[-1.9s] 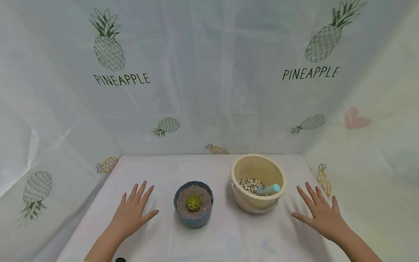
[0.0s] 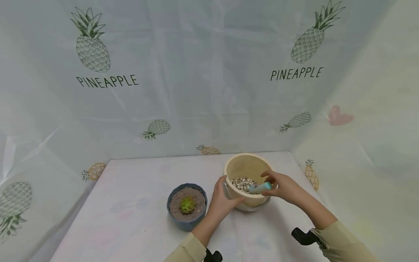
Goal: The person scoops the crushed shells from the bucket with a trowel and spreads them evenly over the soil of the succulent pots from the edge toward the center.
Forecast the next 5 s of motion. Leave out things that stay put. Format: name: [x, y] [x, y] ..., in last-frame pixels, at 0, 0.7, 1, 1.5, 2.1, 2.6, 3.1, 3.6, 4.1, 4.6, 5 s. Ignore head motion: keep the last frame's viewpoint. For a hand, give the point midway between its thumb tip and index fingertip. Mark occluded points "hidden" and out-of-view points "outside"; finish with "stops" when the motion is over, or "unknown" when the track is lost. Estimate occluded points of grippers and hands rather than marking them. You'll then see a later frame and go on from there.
light blue trowel: [257, 189] [257, 187] [256, 188] [260, 186] [266, 186] [269, 192] [267, 194] [265, 193] [258, 192] [253, 190] [254, 187]
beige bucket of crushed shells: [249, 182] [250, 182] [253, 183] [256, 185] [256, 187] [255, 187] stops
left hand: [237, 187] [240, 184] [242, 188] [243, 194] [242, 196] [241, 196] [242, 195] [241, 195] [240, 195] [241, 193] [240, 189]
right hand: [264, 187] [266, 186] [267, 188] [273, 190] [279, 189] [277, 194] [275, 197] [274, 196] [267, 194] [267, 191] [273, 188]

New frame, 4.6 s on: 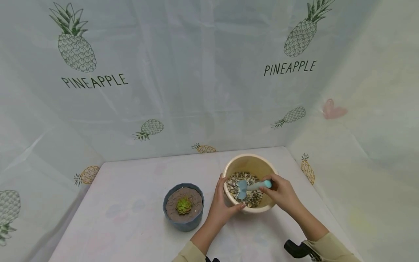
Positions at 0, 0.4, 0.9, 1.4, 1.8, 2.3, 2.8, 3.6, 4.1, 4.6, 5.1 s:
light blue trowel: [249, 188] [250, 185] [251, 183] [255, 181] [260, 181] [260, 181] [253, 176] [212, 186] [196, 198] [191, 202] [188, 202]
left hand: [237, 192] [236, 187] [235, 183] [234, 181] [235, 178] [233, 183] [217, 188] [170, 205] [173, 210] stops
right hand: [263, 188] [269, 185] [273, 184] [280, 184] [287, 186] [289, 186] [283, 180] [241, 185] [220, 192] [212, 195] [204, 193]

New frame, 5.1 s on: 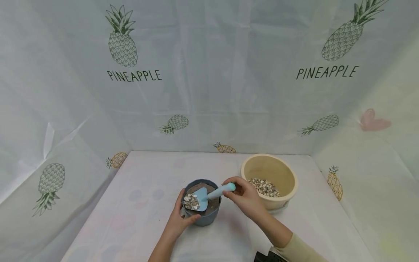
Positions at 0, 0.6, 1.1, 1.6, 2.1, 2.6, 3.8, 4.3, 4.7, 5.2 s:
light blue trowel: [208, 197] [206, 197] [203, 192] [202, 189] [203, 188] [205, 188] [207, 184] [206, 192] [204, 196] [218, 181]
right hand: [224, 191] [218, 188] [212, 181] [212, 180] [211, 178] [212, 178] [215, 177] [216, 185] [215, 189] [236, 179]

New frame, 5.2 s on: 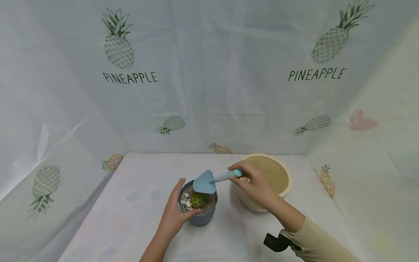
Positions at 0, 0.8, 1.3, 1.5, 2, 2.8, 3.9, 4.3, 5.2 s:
light blue trowel: [214, 180] [264, 171] [274, 178] [271, 180] [266, 177] [261, 182] [264, 180] [265, 179] [269, 174]
left hand: [192, 196] [247, 188] [251, 182] [251, 183] [251, 183] [251, 184] [251, 185] [250, 184] [227, 177]
right hand: [231, 177] [286, 170] [289, 178] [284, 179] [278, 179] [273, 184] [286, 178] [289, 177] [298, 174]

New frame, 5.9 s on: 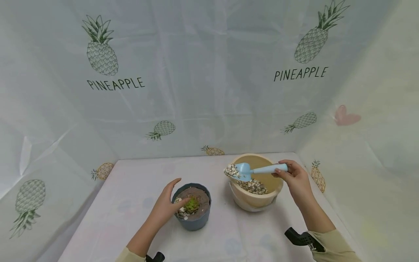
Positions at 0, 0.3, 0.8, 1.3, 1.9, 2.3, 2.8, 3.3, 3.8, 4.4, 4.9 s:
light blue trowel: [251, 172] [239, 175] [223, 181] [215, 184] [213, 183] [212, 184] [211, 188] [210, 190] stops
blue pot with succulent: [192, 207] [192, 207] [191, 206] [191, 206] [194, 206] [196, 205] [200, 205] stops
left hand: [185, 190] [181, 200] [182, 205] [184, 202] [186, 203] [188, 204] [192, 205] [195, 206] [196, 204] stops
right hand: [280, 168] [267, 169] [247, 174] [239, 176] [237, 175] [235, 175] [232, 178] [229, 179] [226, 180] [221, 176] [220, 178]

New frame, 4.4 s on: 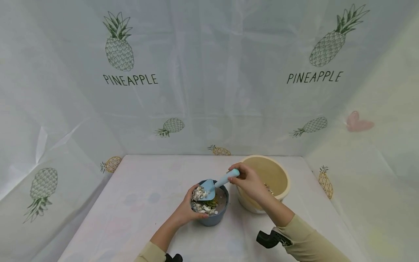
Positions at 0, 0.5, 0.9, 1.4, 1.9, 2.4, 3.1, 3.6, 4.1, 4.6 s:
light blue trowel: [215, 186] [216, 188] [214, 185] [215, 184] [215, 184] [216, 183] [236, 176] [264, 171] [276, 175] [275, 177]
left hand: [204, 201] [203, 201] [203, 200] [203, 200] [203, 200] [203, 200] [217, 187] [247, 189] [258, 192] [256, 194]
right hand: [230, 176] [229, 178] [226, 176] [227, 175] [227, 175] [228, 175] [253, 172] [285, 169] [288, 172] [281, 176]

